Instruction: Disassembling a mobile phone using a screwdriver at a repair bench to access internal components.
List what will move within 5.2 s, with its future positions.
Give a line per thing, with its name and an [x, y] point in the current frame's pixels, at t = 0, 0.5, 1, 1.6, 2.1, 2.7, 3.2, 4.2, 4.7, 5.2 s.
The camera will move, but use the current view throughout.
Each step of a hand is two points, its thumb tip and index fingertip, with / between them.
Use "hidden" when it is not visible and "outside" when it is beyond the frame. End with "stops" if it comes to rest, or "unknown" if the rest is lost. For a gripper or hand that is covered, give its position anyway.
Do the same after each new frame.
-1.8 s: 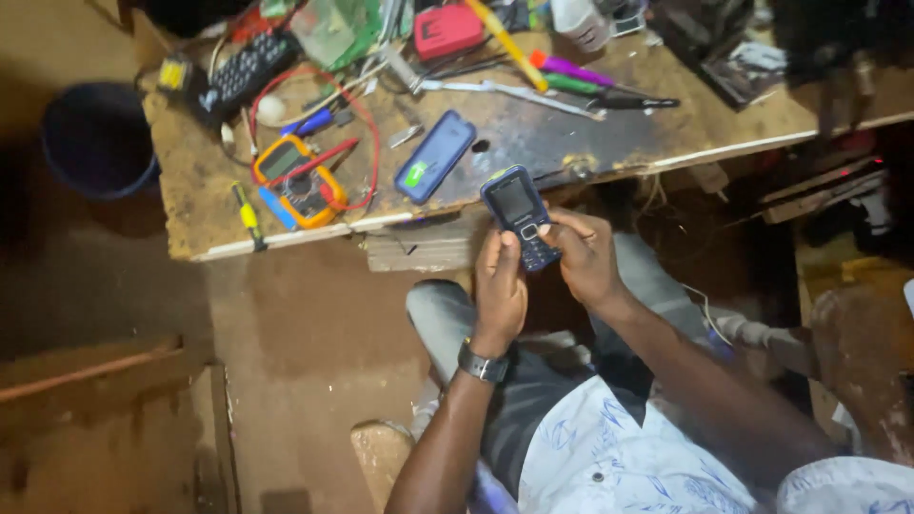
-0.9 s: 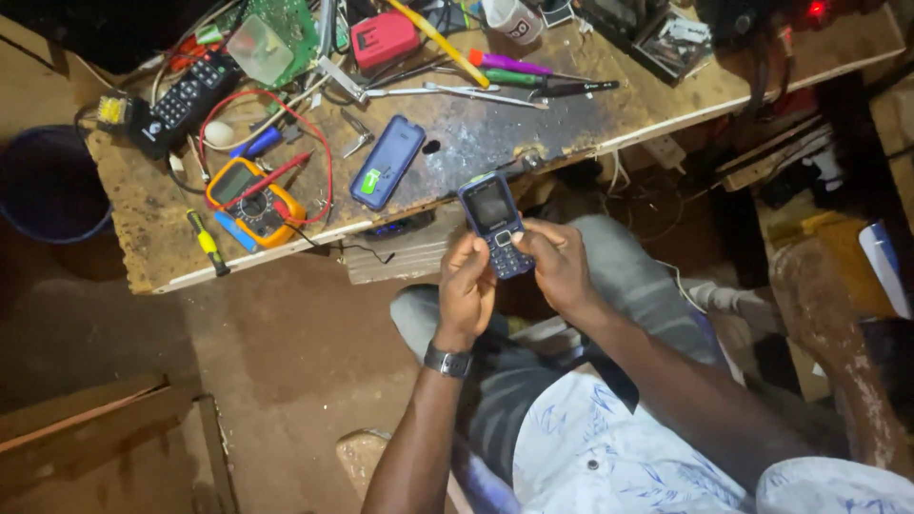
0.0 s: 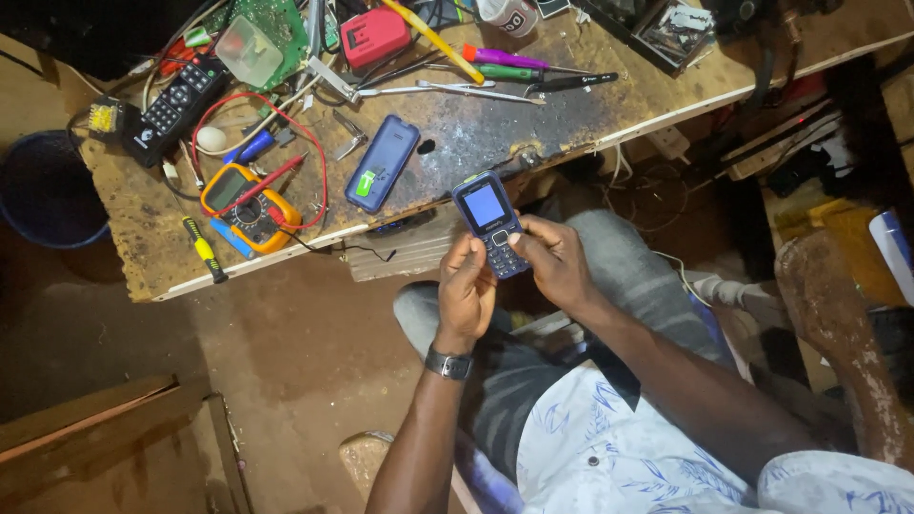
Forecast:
blue keypad phone with lime-green back: [491, 226] [468, 262] [481, 242] [483, 243] [484, 243] [484, 247] [481, 245] [478, 241] [470, 230] [470, 230]
left hand: [480, 235]/[497, 225] [413, 233]/[474, 234] [451, 235]/[495, 229] [446, 233]/[499, 218] [456, 235]/[498, 225] [440, 240]/[500, 220] [446, 239]/[496, 215] [448, 239]/[490, 220] [440, 233]/[476, 209] [438, 234]/[475, 210]
right hand: [507, 236]/[498, 243] [487, 274]/[497, 283] [521, 133]/[534, 139] [522, 110]/[542, 139] [517, 111]/[538, 139] [514, 112]/[537, 141] stops

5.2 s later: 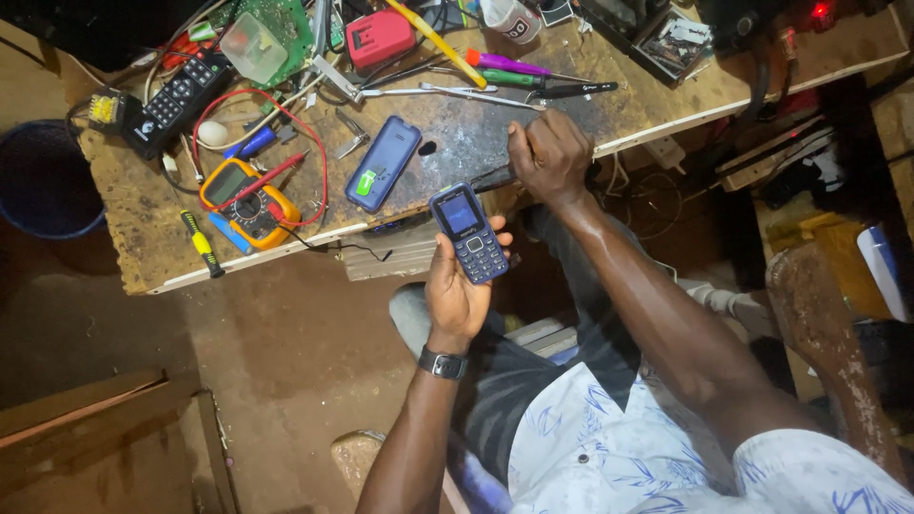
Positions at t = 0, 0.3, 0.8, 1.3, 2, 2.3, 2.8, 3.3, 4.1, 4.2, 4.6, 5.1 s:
blue keypad phone with lime-green back: [470, 234] [471, 235] [472, 235] [471, 236] [470, 236] [470, 236] [449, 229] [475, 232] stops
left hand: [439, 237]/[476, 215] [439, 237]/[476, 214] [440, 237]/[475, 214] [440, 237]/[476, 214] [439, 237]/[477, 215] [438, 237]/[476, 215] [420, 234]/[453, 205] [440, 234]/[479, 219] stops
right hand: [511, 122]/[534, 150] [511, 121]/[534, 149] [511, 121]/[534, 149] [512, 122]/[534, 150] [511, 122]/[534, 150] [511, 122]/[534, 151] [495, 224]/[493, 217] [475, 264]/[469, 248] [478, 259]/[469, 251] [479, 259]/[468, 251] [487, 252]/[470, 252] [479, 269]/[472, 255]

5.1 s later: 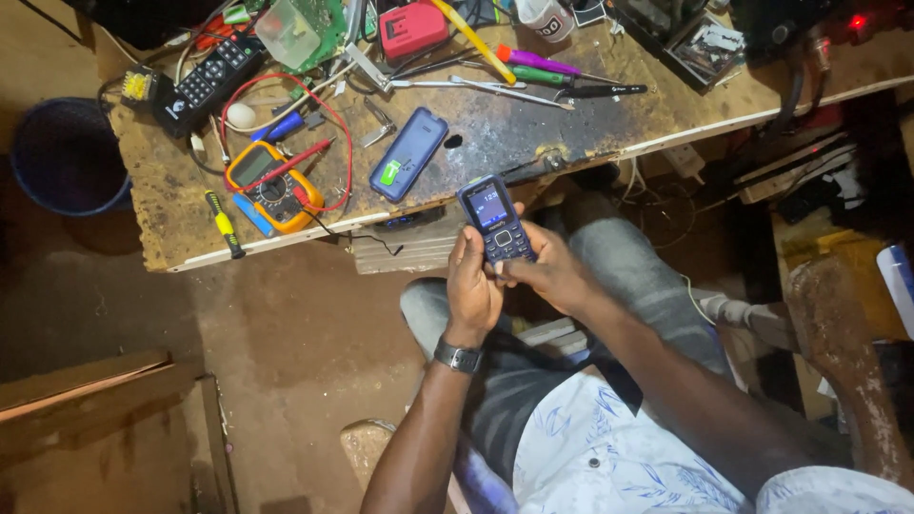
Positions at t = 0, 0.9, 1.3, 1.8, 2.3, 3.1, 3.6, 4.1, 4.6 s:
right hand: [498, 262]/[492, 248] [510, 255]/[486, 244] [500, 270]/[488, 248] [492, 269]/[492, 250] [505, 265]/[477, 245] [489, 275]/[482, 241] [511, 276]/[483, 244] [514, 265]/[484, 246] [515, 238]/[495, 245]

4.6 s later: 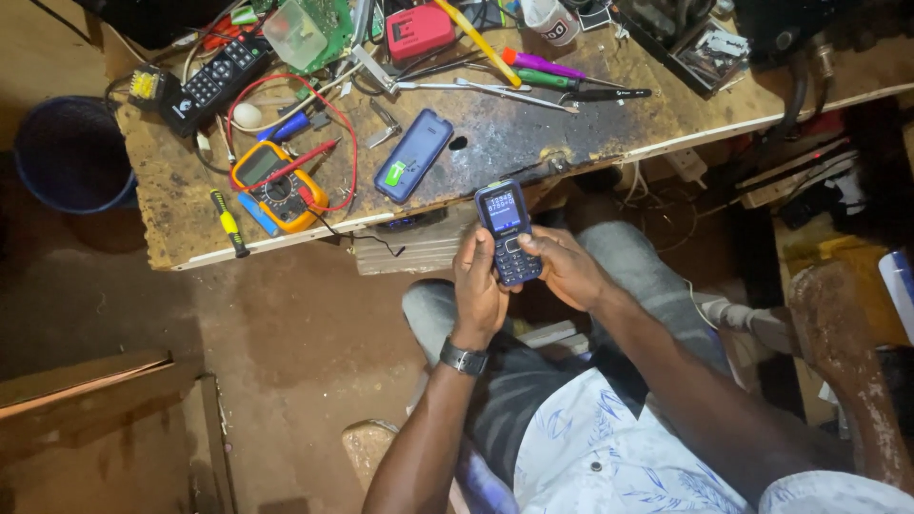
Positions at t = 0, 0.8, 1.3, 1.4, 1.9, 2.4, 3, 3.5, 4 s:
blue keypad phone with lime-green back: [508, 231] [496, 219] [492, 247] [492, 248] [452, 245] [423, 244] [418, 240] [419, 237] [425, 235]
black phone battery with green stripe: hidden hidden [497, 266] [496, 267] [492, 155] [477, 138] stops
tiny black memory card: hidden hidden hidden hidden hidden hidden hidden [416, 161] [428, 205]
left hand: [482, 229]/[504, 235] [482, 232]/[466, 207] [450, 218]/[509, 213] [456, 219]/[508, 220] [406, 240]/[455, 201] [375, 253]/[418, 205] [367, 243]/[419, 196] [369, 240]/[421, 192] [387, 235]/[426, 190]
right hand: [519, 240]/[499, 247] [512, 252]/[503, 238] [511, 241]/[506, 247] [512, 241]/[507, 247] [509, 141]/[496, 128] [413, 148]/[404, 154] [408, 155]/[409, 154] [419, 149]/[419, 145] [444, 212]/[434, 202]

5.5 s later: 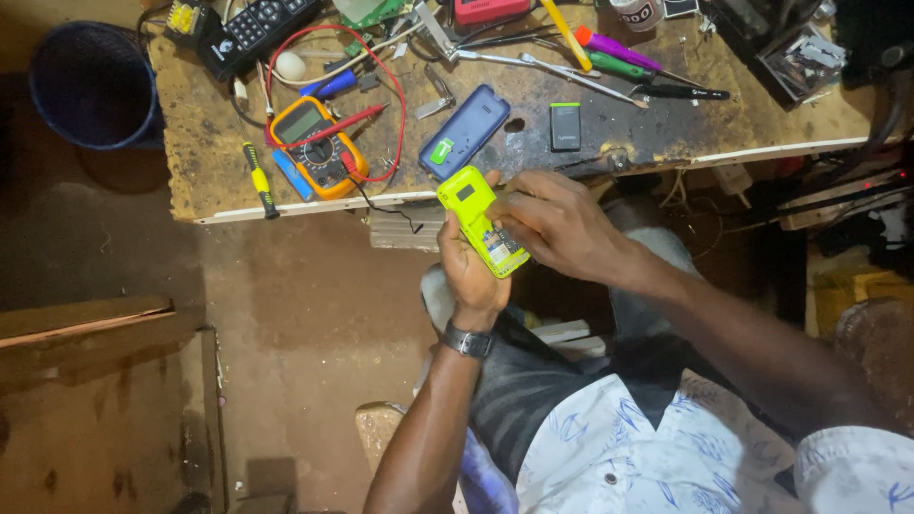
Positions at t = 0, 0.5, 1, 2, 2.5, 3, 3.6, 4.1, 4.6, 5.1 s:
blue keypad phone with lime-green back: [483, 221] [479, 219] [484, 220] [485, 219] [487, 222] [463, 227] [443, 220] [442, 217] [452, 217] [452, 216]
green SIM card: [441, 151] [441, 151] [441, 151] [441, 151] [441, 151] [441, 151] [441, 151] [441, 151] [442, 149] [441, 123]
tiny black memory card: [496, 223] [495, 223] [495, 223] hidden hidden [473, 224] [451, 217] [450, 213] [462, 216] [462, 214]
left hand: [448, 213]/[474, 176] [446, 212]/[473, 175] [448, 212]/[473, 177] [456, 208]/[482, 175] [454, 206]/[483, 172] [426, 226]/[459, 186] [406, 223]/[435, 180] [406, 219]/[438, 176] [415, 217]/[453, 174] [415, 215]/[454, 172]
right hand: [503, 217]/[496, 215] [503, 224]/[493, 222] [507, 223]/[499, 222] [505, 216]/[507, 218] [507, 219]/[507, 222] [505, 166]/[503, 159] [455, 128]/[457, 137] [458, 153]/[440, 146] [442, 140]/[441, 140] [450, 130]/[436, 109]

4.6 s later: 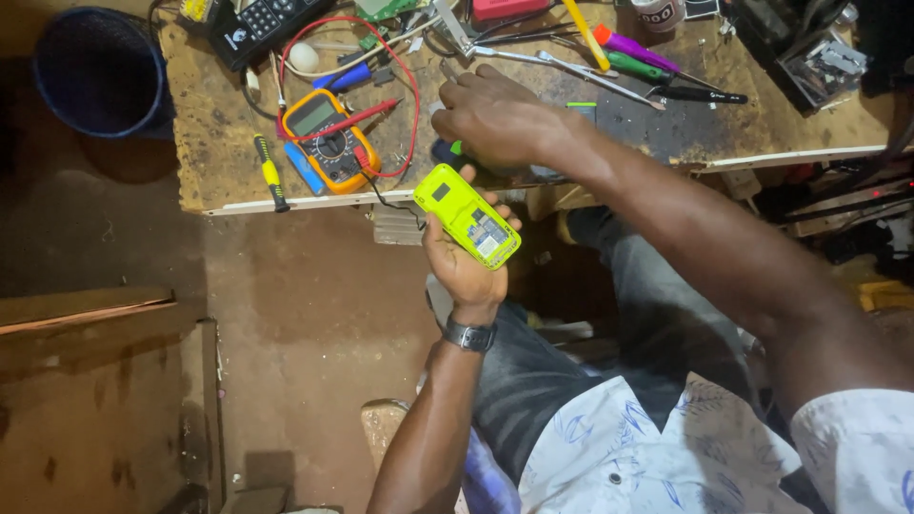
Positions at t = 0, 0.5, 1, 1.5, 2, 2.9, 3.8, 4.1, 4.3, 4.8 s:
blue keypad phone with lime-green back: [467, 216] [467, 215] [476, 214] [481, 215] [482, 215] [485, 217] [488, 216] [489, 216] [487, 216] [464, 214]
green SIM card: [457, 147] [459, 120] [474, 204] [477, 213] [476, 211] [489, 226] [494, 229] [496, 230] [492, 230] [468, 225]
left hand: [431, 215]/[469, 172] [430, 213]/[470, 171] [433, 210]/[464, 178] [442, 211]/[465, 177] [443, 207]/[470, 171] [443, 207]/[489, 172] [452, 205]/[494, 171] [453, 204]/[495, 171] [453, 207]/[485, 173] [426, 212]/[464, 173]
right hand: [458, 138]/[456, 138] [468, 128]/[455, 107] [488, 199]/[477, 197] [491, 214]/[485, 215] [496, 212]/[483, 217] [500, 235]/[502, 237] [508, 226]/[504, 225] [508, 230]/[500, 221] [505, 223]/[501, 217] [497, 112]/[501, 124]

